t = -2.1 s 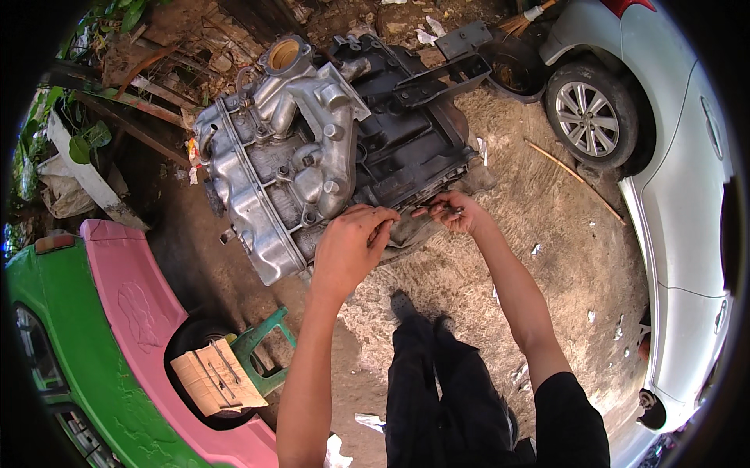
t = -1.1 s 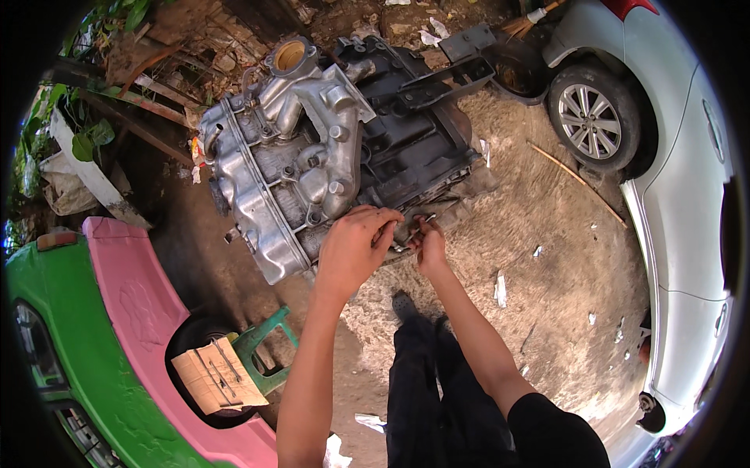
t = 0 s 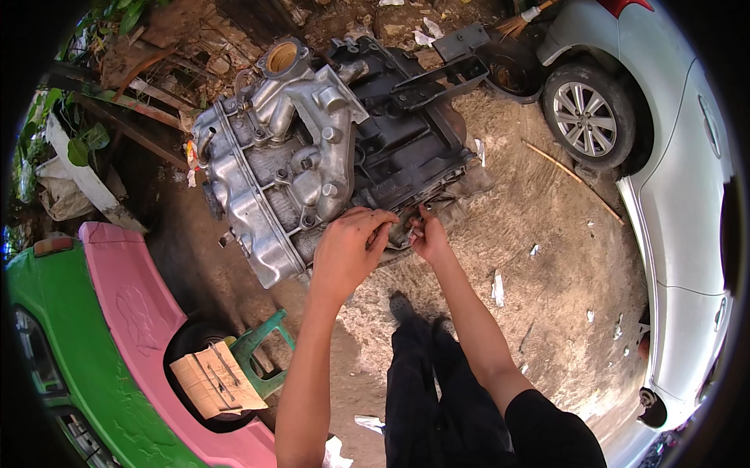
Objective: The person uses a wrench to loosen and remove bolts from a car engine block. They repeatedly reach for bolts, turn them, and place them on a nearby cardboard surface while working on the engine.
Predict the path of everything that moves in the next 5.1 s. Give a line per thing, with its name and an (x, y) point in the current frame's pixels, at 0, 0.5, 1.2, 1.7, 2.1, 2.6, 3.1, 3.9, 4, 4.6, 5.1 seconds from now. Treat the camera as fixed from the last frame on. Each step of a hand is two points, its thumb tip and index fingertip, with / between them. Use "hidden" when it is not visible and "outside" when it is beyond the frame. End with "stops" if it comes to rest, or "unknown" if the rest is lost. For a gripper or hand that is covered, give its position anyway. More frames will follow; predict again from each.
silver combination wrench: (417, 225) (421, 224) (433, 241) (459, 343) (406, 437) outside (264, 455) (235, 388) (238, 383) (242, 383) (216, 428)
small dark bolt: hidden hidden (423, 218) (437, 318) (374, 428) outside (257, 466) (230, 402) (230, 394) (219, 387) (219, 387)
left hand: (385, 229)/(392, 219) (384, 229)/(391, 219) (382, 226)/(389, 217) (394, 319)/(396, 306) (374, 434)/(367, 424) outside (255, 465)/(254, 461) (229, 397)/(229, 397) (231, 389)/(229, 390) (231, 395)/(225, 393) (211, 439)/(207, 436)
right hand: (419, 202)/(409, 208) (418, 203)/(417, 207) (424, 219)/(422, 222) (444, 322)/(435, 320) (380, 433)/(377, 430) outside (252, 455)/(260, 454) (227, 385)/(230, 387) (231, 381)/(233, 383) (237, 382)/(239, 385) (209, 424)/(211, 424)

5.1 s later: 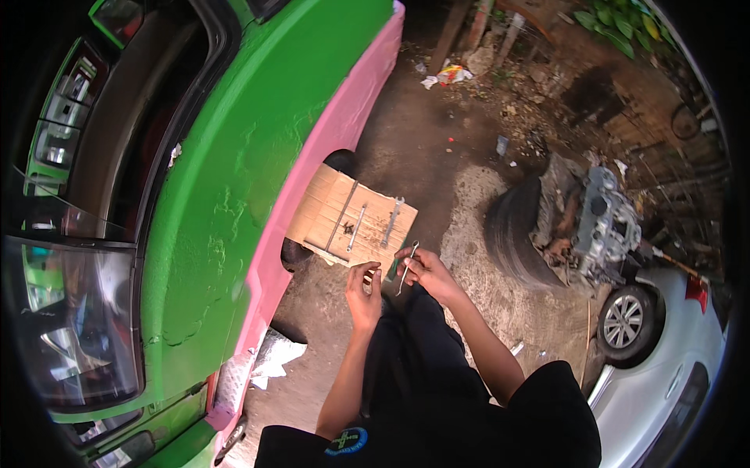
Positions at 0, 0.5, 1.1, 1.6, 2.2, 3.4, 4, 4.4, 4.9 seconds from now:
silver combination wrench: (407, 269) (482, 320) (552, 354) (566, 321) (558, 281) (555, 270) (563, 278) stops
left hand: (378, 272)/(377, 266) (462, 310)/(459, 305) (536, 340)/(532, 339) (586, 296)/(580, 300) (594, 271)/(592, 269) stops
right hand: (406, 260)/(397, 260) (493, 307)/(479, 314) (558, 346)/(554, 343) (576, 316)/(571, 313) (563, 278)/(559, 273) (560, 267)/(556, 266) (568, 272)/(567, 273) (567, 270)/(568, 271) (559, 273)/(555, 273)

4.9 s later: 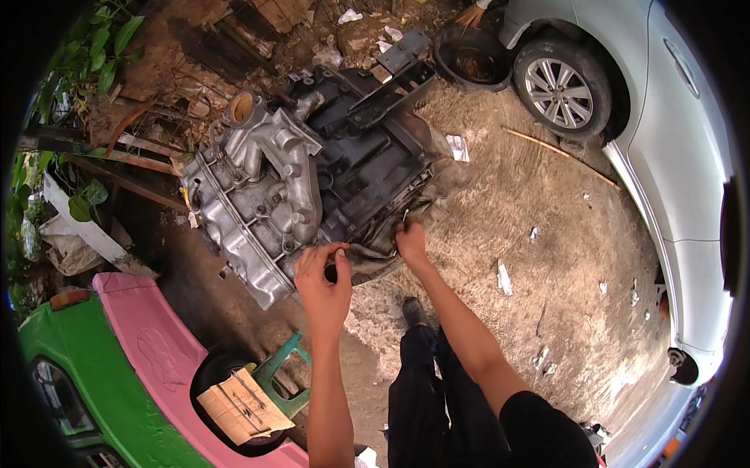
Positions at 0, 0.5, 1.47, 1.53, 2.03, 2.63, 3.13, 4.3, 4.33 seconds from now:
right hand: (395, 227)/(395, 229) (400, 217)/(404, 216) stops

